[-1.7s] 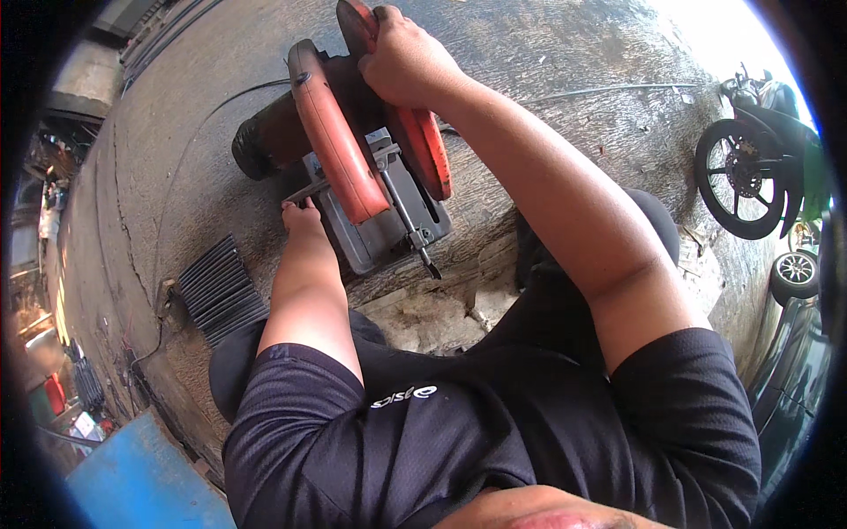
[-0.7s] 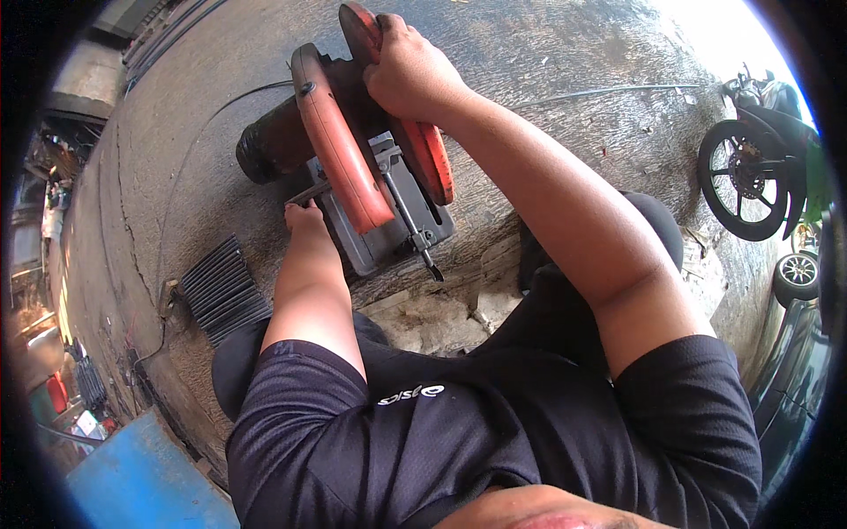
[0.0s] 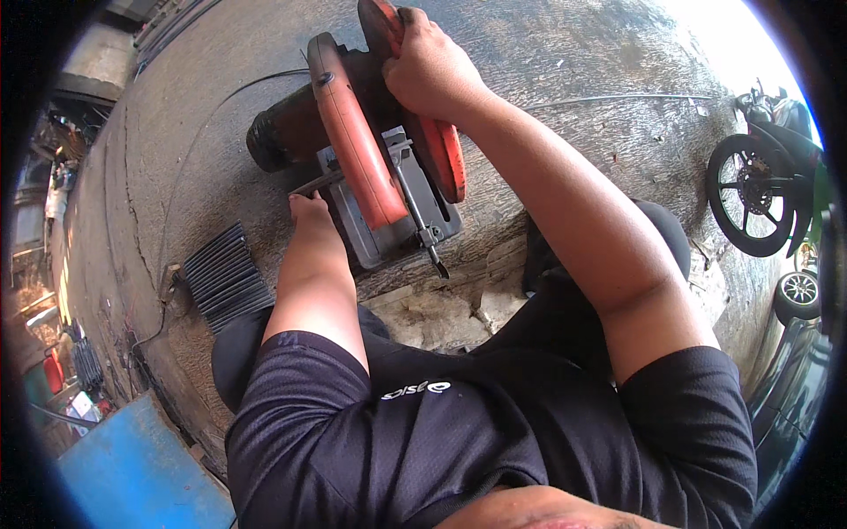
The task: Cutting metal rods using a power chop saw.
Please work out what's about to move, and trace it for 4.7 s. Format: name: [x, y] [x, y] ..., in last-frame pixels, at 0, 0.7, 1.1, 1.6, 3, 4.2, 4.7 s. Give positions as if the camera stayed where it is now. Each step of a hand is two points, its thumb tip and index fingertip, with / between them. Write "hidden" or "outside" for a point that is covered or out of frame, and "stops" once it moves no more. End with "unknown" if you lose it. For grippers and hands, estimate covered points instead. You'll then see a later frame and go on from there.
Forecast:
red chop saw: [368, 122] [361, 124] [362, 123] [361, 123] [365, 128] [370, 147] [370, 148]
left hand: [290, 192]/[296, 191] [295, 194]/[291, 202] [297, 191]/[296, 203] [294, 197]/[306, 205] [288, 197]/[303, 201] [293, 187]/[309, 189] [293, 193]/[310, 195]
right hand: [400, 56]/[411, 31] [400, 56]/[410, 20] [402, 55]/[405, 22] [400, 57]/outside [402, 76]/[417, 31] [436, 166]/[452, 115] [435, 165]/[450, 116]

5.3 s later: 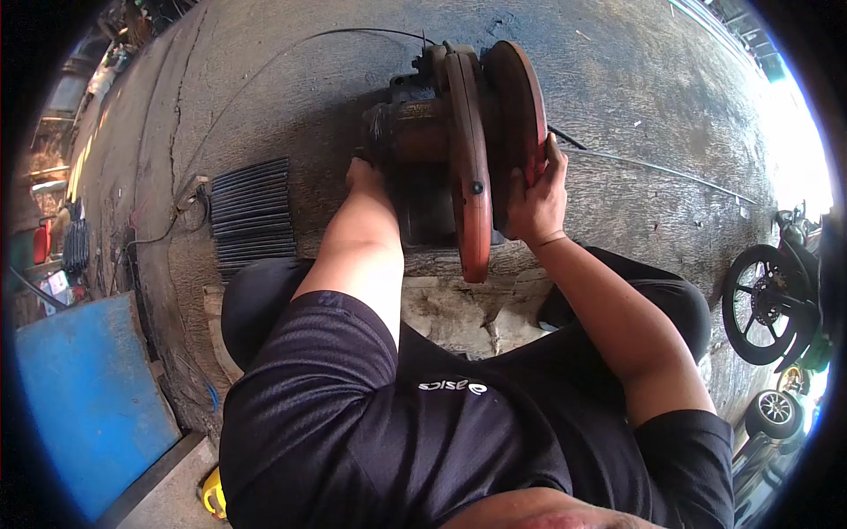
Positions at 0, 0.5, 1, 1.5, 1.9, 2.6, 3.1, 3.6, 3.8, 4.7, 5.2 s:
short metal rod: hidden hidden hidden hidden hidden hidden hidden hidden hidden [351, 177] [340, 192]
left hand: [375, 159]/[364, 165] [387, 159]/[369, 161] [376, 158]/[369, 159] [362, 151]/[358, 151] [361, 152]/[355, 152] [360, 152]/[352, 153] [360, 151]/[355, 151] [360, 152]/[358, 156] [356, 157]/[358, 165] [286, 202]/[292, 203] [290, 179]/[293, 178]
right hand: [520, 171]/[554, 135] [520, 171]/[554, 135] [519, 170]/[554, 135] [520, 170]/[553, 135] [520, 170]/[553, 134] [520, 171]/[553, 135] [520, 172]/[552, 135] [520, 172]/[552, 135] [521, 171]/[552, 135] [387, 166]/[394, 141] [366, 211]/[364, 199]

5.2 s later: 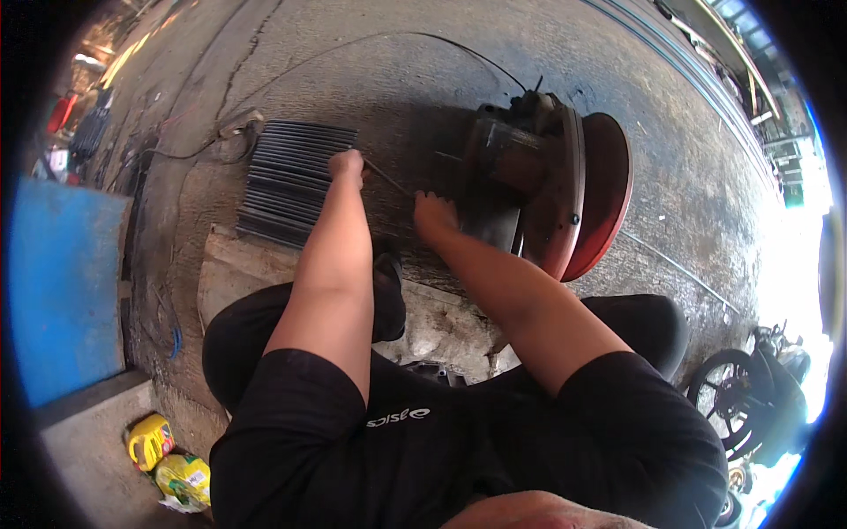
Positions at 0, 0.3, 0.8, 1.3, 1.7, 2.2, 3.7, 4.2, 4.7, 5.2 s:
short metal rod: [394, 185] [385, 192] [370, 201] stops
metal vise crank handle: hidden hidden hidden [505, 269] [485, 279] [507, 274] [498, 274] [494, 272] [498, 278] [495, 280]
left hand: [356, 153]/[356, 153] [371, 156]/[364, 161] [425, 190]/[422, 191] [464, 267]/[471, 275] [471, 257]/[486, 262] [497, 265]/[502, 282] [483, 264]/[481, 274] [481, 267]/[488, 269] [493, 267]/[494, 275] [489, 274]/[494, 277]
right hand: [420, 212]/[420, 200] [403, 205]/[403, 206] [424, 268]/[424, 262] [491, 295]/[490, 290] [504, 291]/[504, 283] [509, 288]/[516, 283] [509, 280]/[511, 285] [504, 296]/[510, 288] [503, 286]/[506, 286] [493, 289]/[499, 292]

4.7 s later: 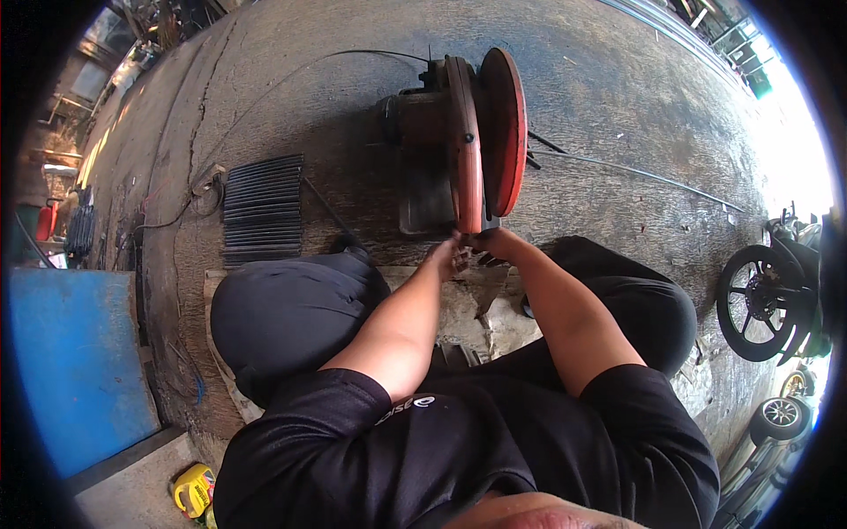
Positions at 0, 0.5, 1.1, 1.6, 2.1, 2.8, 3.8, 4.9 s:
left hand: [459, 233]/[465, 241] [457, 240]/[464, 242] [464, 239]/[463, 239] [469, 239]/[459, 238] [471, 238]/[457, 232] [464, 245]/[443, 228] [456, 248]/[439, 229] [455, 146]/[441, 149]
right hand: [468, 244]/[475, 245] [461, 251]/[471, 254] [462, 237]/[463, 245] [463, 243]/[468, 247] [467, 248]/[474, 246] [468, 248]/[476, 250] [461, 246]/[469, 251] [498, 154]/[505, 138]

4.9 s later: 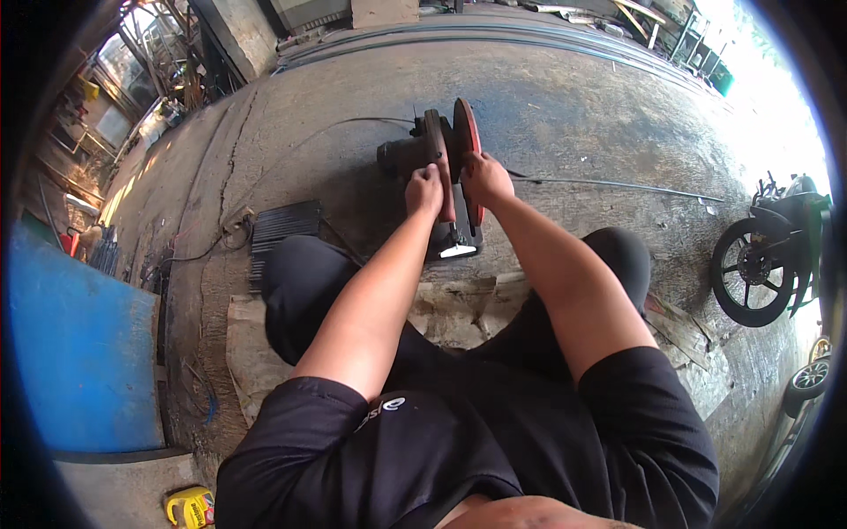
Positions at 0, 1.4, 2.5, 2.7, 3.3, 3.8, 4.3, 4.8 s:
left hand: [434, 168]/[426, 176] [450, 163]/[421, 140] [454, 191]/[426, 169] stops
right hand: [464, 168]/[469, 158] [460, 120]/[463, 99] [466, 144]/[479, 119] [468, 144]/[476, 114] [466, 144]/[478, 117] [464, 146]/[476, 121] [464, 149]/[479, 142] [468, 148]/[478, 146]

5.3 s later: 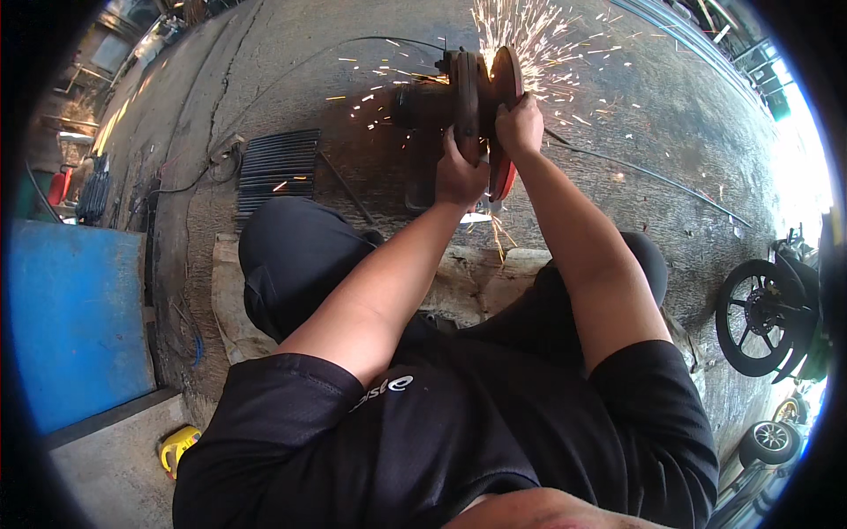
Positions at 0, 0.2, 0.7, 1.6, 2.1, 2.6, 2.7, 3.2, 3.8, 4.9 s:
red chop saw: [464, 114] [465, 114] [465, 116] [463, 118] [463, 122] [464, 121] [464, 120] [463, 120] [464, 121] [474, 54]
left hand: [481, 161]/[451, 127] [481, 164]/[450, 129] [480, 164]/[451, 128] [479, 164]/[446, 128] [478, 178]/[448, 143] [478, 174]/[448, 139] [477, 174]/[449, 140] [478, 175]/[449, 140] [477, 174]/[450, 139] outside
right hand: [505, 106]/[518, 104] [503, 106]/[518, 104] [505, 105]/[517, 105] [505, 110]/[518, 106] [503, 118]/[520, 108] [503, 119]/[523, 106] [504, 118]/[522, 106] [507, 111]/[524, 106] [511, 110]/[523, 106] [528, 44]/[536, 36]

